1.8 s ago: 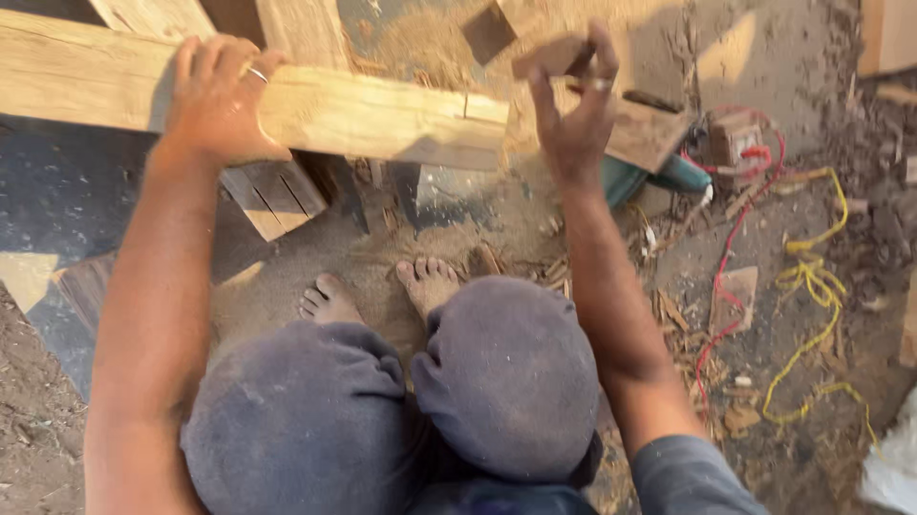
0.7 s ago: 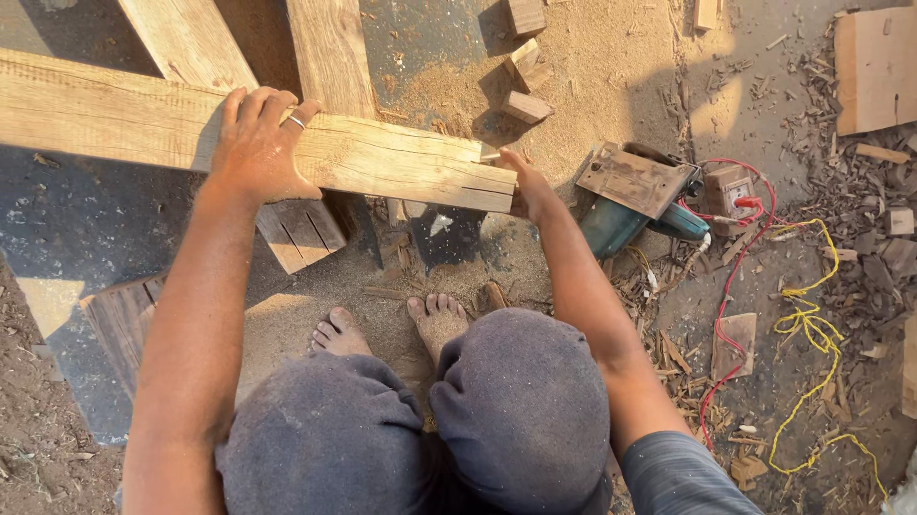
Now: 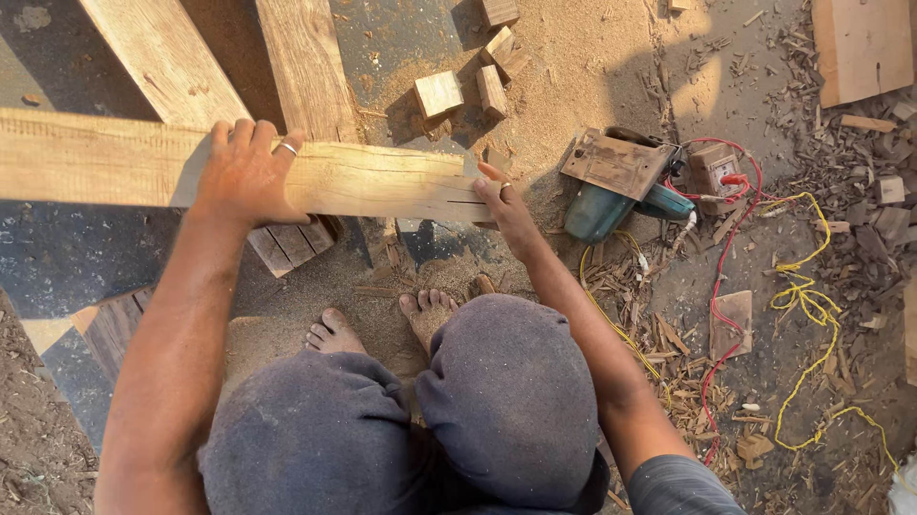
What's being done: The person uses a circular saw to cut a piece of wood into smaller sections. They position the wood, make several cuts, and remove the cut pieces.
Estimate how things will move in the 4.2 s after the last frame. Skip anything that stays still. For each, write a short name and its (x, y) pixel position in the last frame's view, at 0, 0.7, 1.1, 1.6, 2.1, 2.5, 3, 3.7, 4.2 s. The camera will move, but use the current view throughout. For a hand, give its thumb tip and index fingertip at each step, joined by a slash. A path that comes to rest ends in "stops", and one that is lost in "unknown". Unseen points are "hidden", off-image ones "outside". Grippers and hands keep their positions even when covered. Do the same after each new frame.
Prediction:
light wooden beam with notched end: (246, 169) (255, 192) (244, 152) (237, 162) (234, 147) (245, 145) (251, 146) stops
teal circular saw: (619, 182) (619, 182) (619, 182) (618, 179) (603, 183) (584, 213) (526, 206) (517, 194) (517, 193)
left hand: (309, 227)/(297, 133) (340, 234)/(316, 148) (317, 186)/(292, 107) (357, 194)/(317, 121) (361, 173)/(317, 102) (366, 177)/(323, 104) (375, 183)/(331, 100) (380, 178)/(339, 95) (380, 177)/(340, 95)
right hand: (481, 182)/(479, 166) (491, 112)/(483, 138) (613, 163)/(615, 152) (689, 177)/(669, 179) (655, 173)/(649, 173) (672, 176)/(646, 177) (643, 123)/(591, 152) (640, 110)/(586, 137) (638, 107)/(589, 133)

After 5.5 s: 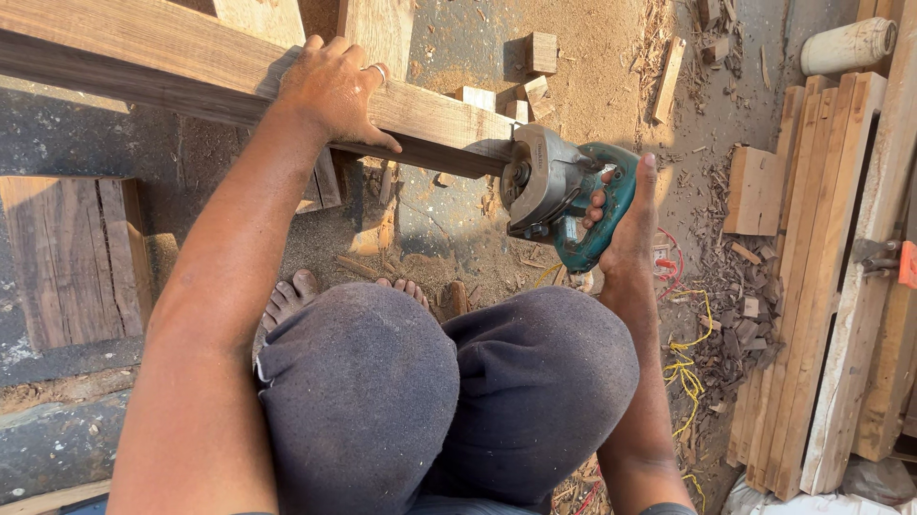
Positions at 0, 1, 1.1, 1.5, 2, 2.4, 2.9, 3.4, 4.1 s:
teal circular saw: (569, 195) (573, 174) (573, 173) (575, 169) (576, 162) (575, 150) (573, 132) (573, 121) (585, 197)
right hand: (655, 161)/(608, 178) (660, 138)/(614, 160) (659, 136)/(614, 159) (623, 139)/(613, 153) (623, 130)/(615, 145) (621, 121)/(611, 131) (615, 106)/(610, 107) (613, 97)/(611, 100) (628, 203)/(627, 209)

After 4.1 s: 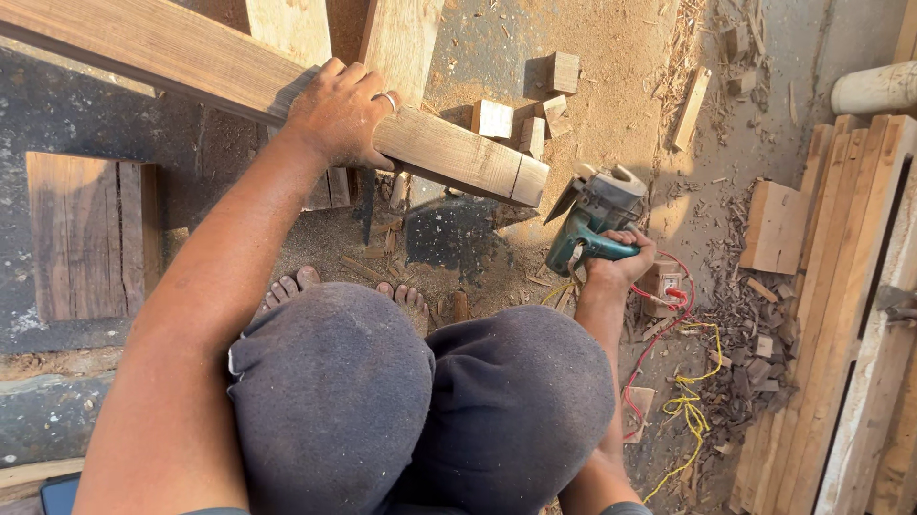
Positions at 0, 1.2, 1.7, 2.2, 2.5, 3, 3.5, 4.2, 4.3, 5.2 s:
light wooden beam with notched end: (275, 89) (264, 74) (286, 78) (323, 111) (338, 105) (327, 92) outside outside outside outside
reddish-brown wooden beam with pale edge: (289, 31) (289, 31) (289, 31) (289, 31) (289, 31) (289, 31) (289, 31) (289, 31) (289, 31) outside
teal circular saw: (598, 219) (605, 248) stops
small square wood offcut: (530, 182) (486, 241) (508, 231) (537, 72) stops
large cracked dark wood block: (93, 236) (93, 236) (93, 236) (93, 236) (89, 218) (130, 293) stops
left hand: (391, 175)/(393, 97) (407, 160)/(371, 137) (409, 179)/(373, 149) (370, 190)/(341, 150) (201, 239)/(75, 216) (225, 306)/(143, 281) (371, 246)/(324, 211) (168, 159)/(127, 159) (187, 150)/(146, 139) (330, 195)/(255, 118)
right hand: (641, 229)/(639, 234) (459, 276)/(497, 210) (498, 258)/(511, 213) (458, 251)/(469, 217) (474, 226)/(471, 238) (455, 233)/(447, 250) (373, 149)/(330, 173) (361, 184)/(336, 187) (381, 177)/(358, 180) (439, 206)/(422, 201)

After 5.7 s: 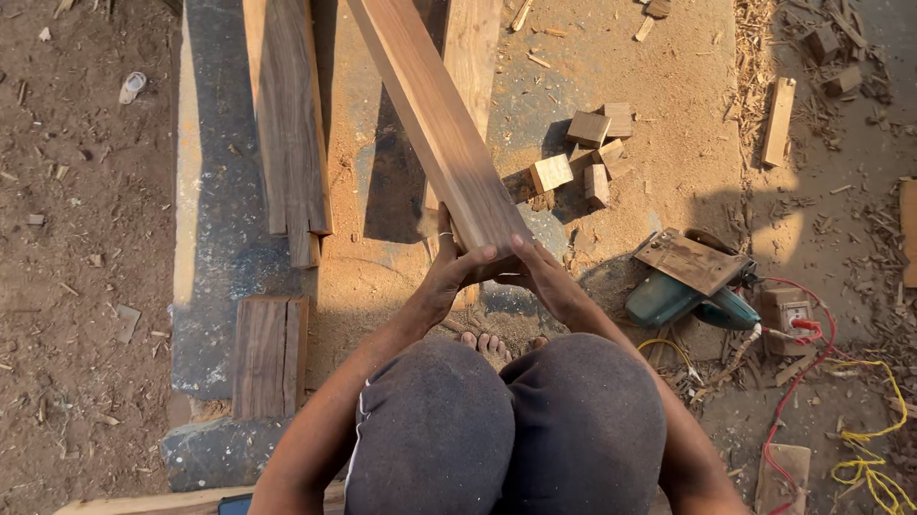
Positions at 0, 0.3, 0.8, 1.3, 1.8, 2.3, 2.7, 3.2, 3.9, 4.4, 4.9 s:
reddish-brown wooden beam with pale edge: (437, 122) (473, 130) (456, 116) (429, 101) (344, 130) (358, 181) (367, 182) (372, 214) (361, 182) (353, 188) (359, 182)
teal circular saw: (691, 282) (691, 282) (691, 282) (691, 282) (691, 282) (691, 282) (691, 282) (691, 282) (691, 282) (688, 280) (649, 273)
small brown wood offcut: (596, 185) (596, 185) (596, 185) (596, 185) (596, 185) (596, 185) (576, 104) (552, 90) stops
small square wood offcut: (587, 127) (587, 127) (587, 127) (587, 127) (587, 127) (587, 127) (585, 78) stops
left hand: (488, 252)/(443, 197) (531, 272)/(494, 217) (471, 251)/(454, 205) (430, 127)/(464, 78) (402, 174)/(408, 111) (385, 220)/(381, 158) (382, 225)/(380, 161) (385, 245)/(390, 201) (387, 217)/(382, 152) (392, 228)/(389, 160) (421, 213)/(387, 149)
right hand: (525, 238)/(504, 240) (547, 234)/(558, 230) (495, 228)/(537, 175) (515, 227)/(544, 168) (541, 198)/(554, 141) (631, 213)/(614, 216) (611, 152)/(590, 151) (593, 206)/(587, 187) (766, 323)/(725, 329) (755, 304)/(737, 298) (705, 262)/(701, 261)

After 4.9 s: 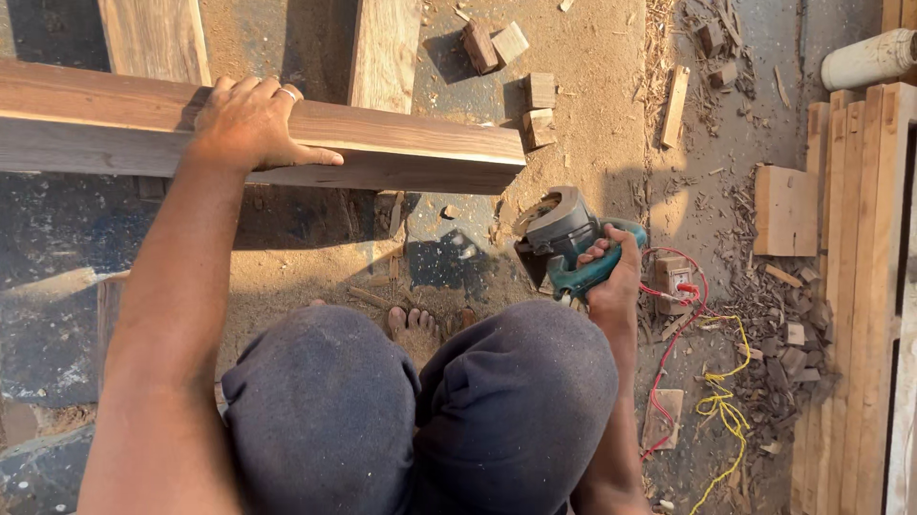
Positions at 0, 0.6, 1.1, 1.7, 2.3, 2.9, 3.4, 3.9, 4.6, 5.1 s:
teal circular saw: (573, 243) (544, 230) (533, 225) (525, 219) (525, 212) (523, 198) (519, 189) (522, 180) (523, 167) (518, 151)
right hand: (615, 233)/(610, 233) (637, 179)/(588, 194) (633, 175)/(585, 186) (635, 172)/(587, 183) (633, 166)/(587, 180) (636, 155)/(595, 178) (632, 145)/(590, 163) (634, 136)/(596, 160) (629, 121)/(594, 145) (589, 114)/(584, 122)

